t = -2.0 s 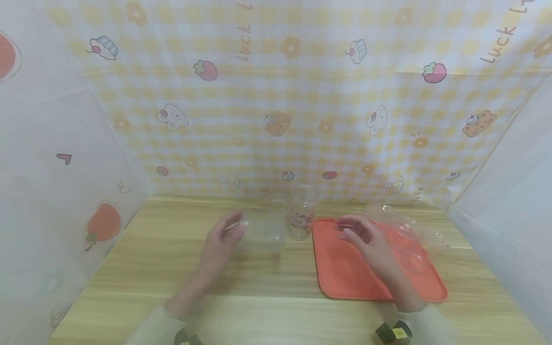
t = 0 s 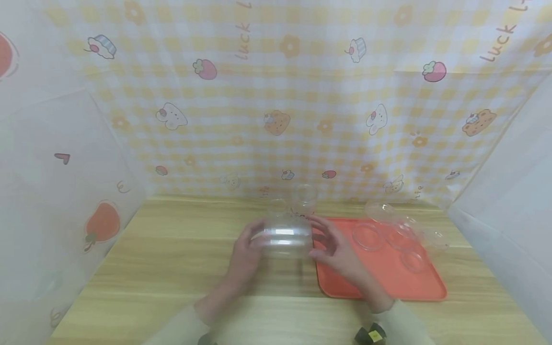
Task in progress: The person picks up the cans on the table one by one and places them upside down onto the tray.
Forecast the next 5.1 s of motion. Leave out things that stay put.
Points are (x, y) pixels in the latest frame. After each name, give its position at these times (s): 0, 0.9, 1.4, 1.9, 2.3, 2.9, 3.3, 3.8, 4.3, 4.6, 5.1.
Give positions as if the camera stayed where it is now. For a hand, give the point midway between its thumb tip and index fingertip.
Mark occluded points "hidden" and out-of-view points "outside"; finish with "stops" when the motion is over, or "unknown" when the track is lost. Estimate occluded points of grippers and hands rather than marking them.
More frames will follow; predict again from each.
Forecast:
wide clear plastic can: (285, 237) (290, 238) (297, 238) (318, 235) (327, 236) (335, 237) (339, 239) (346, 245) (352, 249) (355, 251) (359, 253)
left hand: (265, 228) (269, 230) (263, 229) (256, 217) (255, 219) (256, 217) (263, 209) (268, 205) (275, 202) (280, 203) (283, 204)
right hand: (306, 236) (306, 238) (314, 237) (332, 232) (339, 233) (350, 234) (355, 235) (363, 242) (370, 246) (372, 248) (375, 251)

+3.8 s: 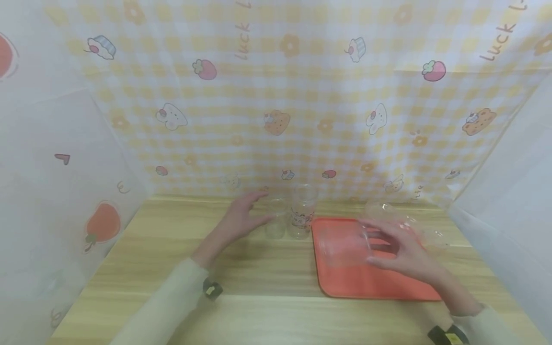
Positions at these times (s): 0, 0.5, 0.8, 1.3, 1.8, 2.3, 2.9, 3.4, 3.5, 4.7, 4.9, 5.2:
wide clear plastic can: (347, 244) (353, 248) (355, 251) (359, 253) (361, 253) (364, 254) (374, 256) (383, 261) (384, 261) (394, 263) stops
left hand: (268, 205) (275, 202) (280, 203) stops
right hand: (363, 242) (370, 245) (372, 247) (375, 250) (375, 250) (378, 250) (387, 250) (389, 253) stops

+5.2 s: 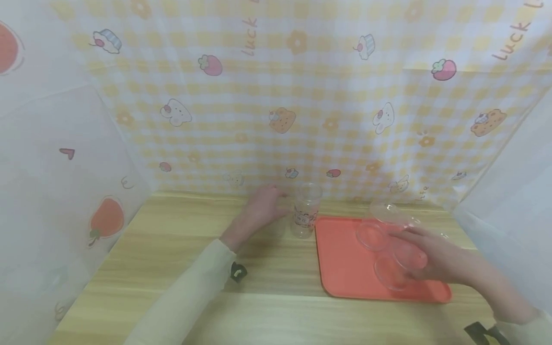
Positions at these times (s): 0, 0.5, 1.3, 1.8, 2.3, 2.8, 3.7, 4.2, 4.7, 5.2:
slim clear plastic can: (277, 217) (259, 211) (249, 218) (240, 224) (230, 228) (230, 229) (236, 230) (242, 229) (248, 228) (253, 227)
left hand: (285, 204) (263, 191) (243, 197) (227, 204) (212, 209) (207, 212) (210, 213) (215, 213) (221, 216) (225, 217)
right hand: (393, 257) (399, 247) (405, 241) (409, 237) (402, 233) (401, 232) (390, 225) (382, 223) (376, 223) (370, 224)

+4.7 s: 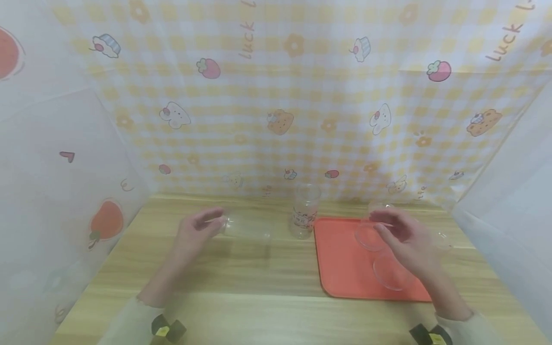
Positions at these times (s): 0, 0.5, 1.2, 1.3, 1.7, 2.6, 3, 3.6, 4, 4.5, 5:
slim clear plastic can: (248, 229) (252, 228) (258, 229) (257, 229) (258, 227) (259, 226) (259, 224) (262, 225) (265, 224) (271, 224) (278, 225)
left hand: (220, 217) (224, 219) (229, 217) (229, 218) (230, 218) (231, 216) (232, 215) (234, 215) (236, 214) (242, 215) (247, 216)
right hand: (374, 223) (368, 223) (359, 223) (359, 223) (355, 223) (350, 222) (351, 223) (349, 223) (342, 223) (336, 223) (331, 225)

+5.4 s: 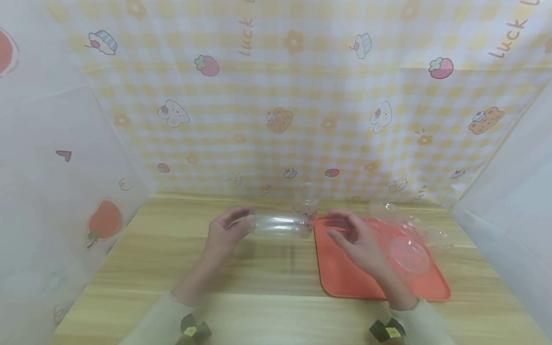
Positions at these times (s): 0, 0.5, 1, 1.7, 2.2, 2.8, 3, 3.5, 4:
slim clear plastic can: (279, 225) (282, 226) (285, 226) (292, 229) (293, 230) (300, 230) (303, 230) (310, 231) (316, 232)
left hand: (247, 215) (250, 215) (253, 217) (262, 220) (262, 219) (262, 217) (262, 218) (263, 214) (274, 210)
right hand: (325, 226) (320, 227) (315, 228) (309, 231) (310, 232) (316, 233) (319, 233) (327, 231) (333, 232)

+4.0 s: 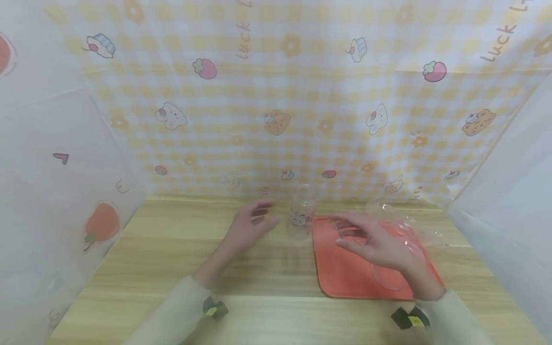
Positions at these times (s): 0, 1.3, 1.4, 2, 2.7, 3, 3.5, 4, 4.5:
slim clear plastic can: (314, 233) (327, 234) (327, 234) (329, 236) (331, 235) (334, 232) (339, 226) (344, 221) (344, 221)
left hand: (272, 211) (295, 198) (297, 196) (313, 191) stops
right hand: (330, 232) (334, 227) (335, 227) (336, 229) (338, 228) (340, 225) (343, 218) stops

